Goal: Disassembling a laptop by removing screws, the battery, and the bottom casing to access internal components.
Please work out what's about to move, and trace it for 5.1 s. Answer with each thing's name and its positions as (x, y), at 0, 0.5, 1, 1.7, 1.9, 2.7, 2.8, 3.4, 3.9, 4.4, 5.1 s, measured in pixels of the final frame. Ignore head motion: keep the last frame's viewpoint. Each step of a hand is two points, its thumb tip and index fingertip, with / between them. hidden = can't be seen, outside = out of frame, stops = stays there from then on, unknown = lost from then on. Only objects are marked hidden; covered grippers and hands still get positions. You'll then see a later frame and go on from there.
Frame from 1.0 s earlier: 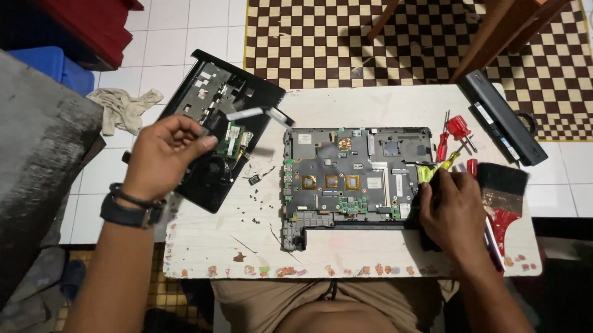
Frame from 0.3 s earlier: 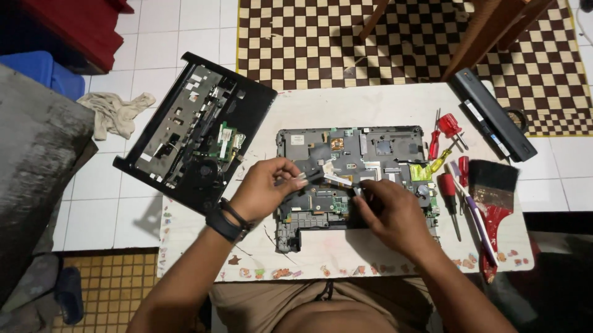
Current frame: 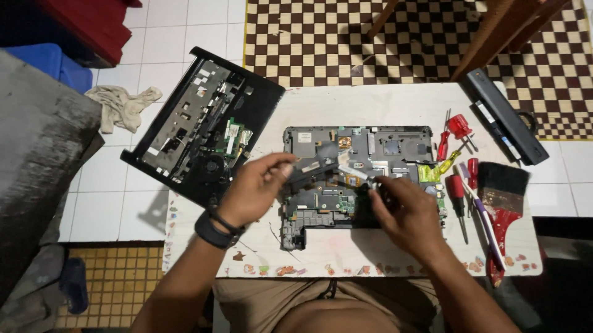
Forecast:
laptop heatsink with heat pipe: (345, 169) (340, 164) (349, 172) (320, 178) (317, 184) (316, 181) (315, 179) (308, 174) (310, 175) (331, 183) (332, 182)
left hand: (288, 173)/(296, 162) (314, 213)/(311, 203) (298, 199)/(281, 171) (276, 155)/(280, 147) (284, 153)/(284, 142) (287, 151)/(282, 142) (286, 155)/(283, 146) (279, 158)/(282, 150) (300, 179)/(305, 169) (314, 190)/(319, 177) (317, 194)/(324, 182)
right hand: (373, 196)/(376, 185) (380, 180)/(373, 166) (362, 187)/(355, 192) (346, 188)/(336, 181) (341, 196)/(332, 189) (336, 201)/(323, 187) (334, 200)/(322, 186) (321, 196)/(310, 180) (334, 194)/(317, 177) (369, 193)/(363, 181) (373, 189)/(364, 180)

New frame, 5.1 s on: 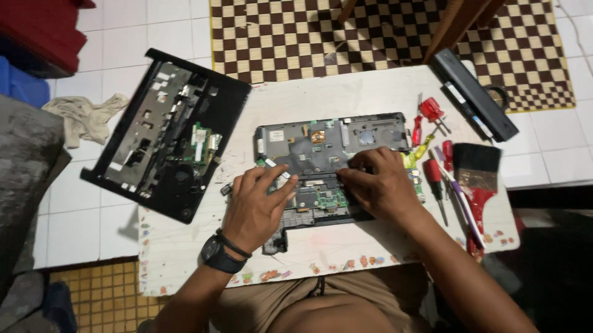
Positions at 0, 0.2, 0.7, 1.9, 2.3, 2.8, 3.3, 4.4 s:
large screwdriver with red and black handle: (435, 184) (435, 184) (435, 184) (261, 213) (264, 210) (333, 169) (387, 155) (395, 175)
left hand: (291, 194)/(297, 181) (295, 197)/(296, 181) (293, 200)/(297, 180) (188, 187)/(189, 172) (190, 187)/(190, 174) (278, 175)/(276, 164) (302, 161)/(304, 157) (323, 173)/(331, 172)
right hand: (348, 182)/(339, 175) (359, 181)/(355, 169) (440, 187)/(449, 185) (258, 221)/(259, 209) (266, 214)/(266, 203) (336, 172)/(337, 163) (391, 158)/(395, 148) (402, 180)/(404, 165)

